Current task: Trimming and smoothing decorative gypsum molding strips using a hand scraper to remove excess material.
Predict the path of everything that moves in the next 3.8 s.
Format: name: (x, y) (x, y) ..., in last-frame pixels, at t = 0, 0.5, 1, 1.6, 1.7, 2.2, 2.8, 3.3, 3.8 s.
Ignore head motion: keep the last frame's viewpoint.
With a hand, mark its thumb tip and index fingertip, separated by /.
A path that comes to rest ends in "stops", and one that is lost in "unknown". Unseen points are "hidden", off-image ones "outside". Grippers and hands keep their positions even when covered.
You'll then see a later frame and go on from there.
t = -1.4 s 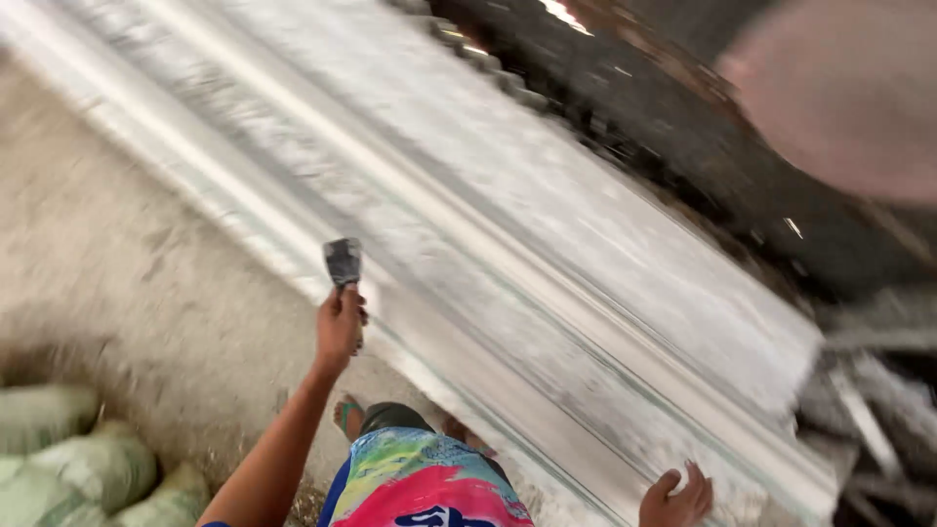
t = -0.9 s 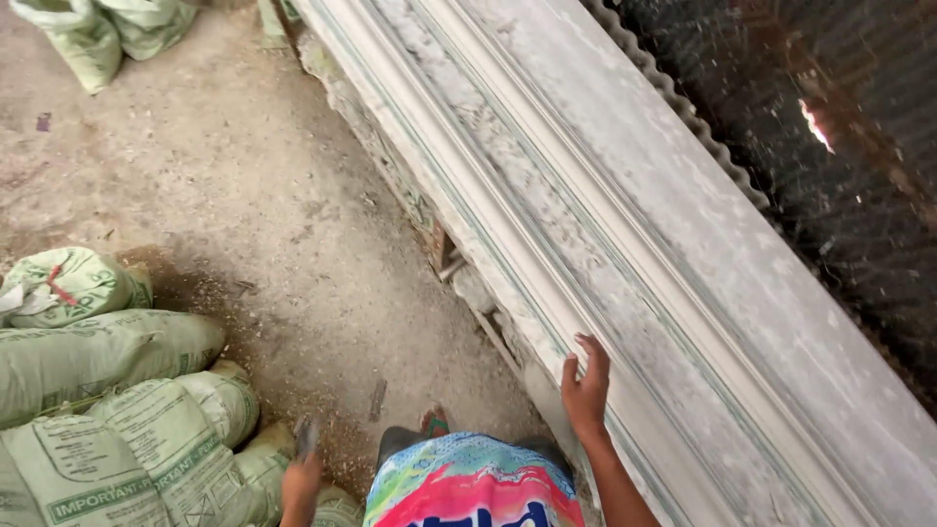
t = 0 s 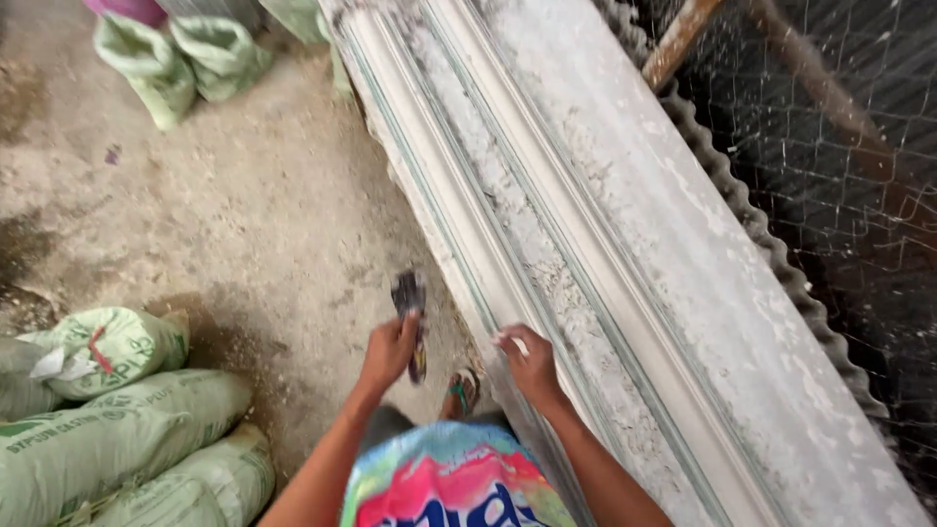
hand scraper with purple handle: (411, 322) (475, 216) (509, 89) (531, 98) (525, 88) (481, 13) (475, 7) (498, 25) outside
left hand: (413, 313)/(414, 350) (477, 211)/(462, 236) (484, 66)/(490, 53) (513, 97)/(519, 93) (505, 83)/(512, 78) outside/(472, 1) outside outside outside
right hand: (499, 339)/(499, 342) (468, 240)/(483, 216) (505, 95)/(519, 93) (530, 98)/(539, 105) (524, 86)/(531, 93) (480, 11)/(486, 20) (470, 1)/(477, 12) (497, 11)/(505, 44) (461, 35)/(477, 32)

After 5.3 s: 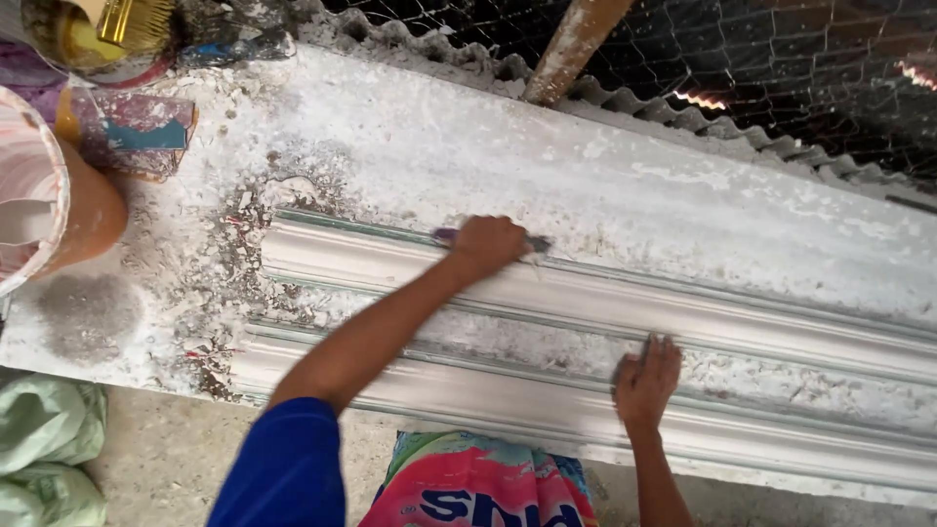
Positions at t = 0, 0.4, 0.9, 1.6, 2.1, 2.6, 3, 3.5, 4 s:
hand scraper with purple handle: (493, 240) (383, 238) (412, 247) (450, 260) (561, 282) (391, 229) (619, 281) (391, 234) (739, 297)
left hand: (524, 247)/(505, 249) (399, 252)/(413, 240) (420, 257)/(428, 254) (455, 268)/(466, 267) (561, 284)/(567, 289) (431, 235)/(407, 235) (635, 285)/(622, 291) (434, 241)/(405, 232) (758, 303)/(745, 298)
right hand: (640, 361)/(656, 340) (665, 378)/(683, 357) (663, 378)/(680, 357) (662, 378)/(677, 357) (659, 376)/(677, 354) (661, 377)/(677, 356) (661, 376)/(679, 356) (659, 378)/(679, 357) (649, 401)/(676, 369)

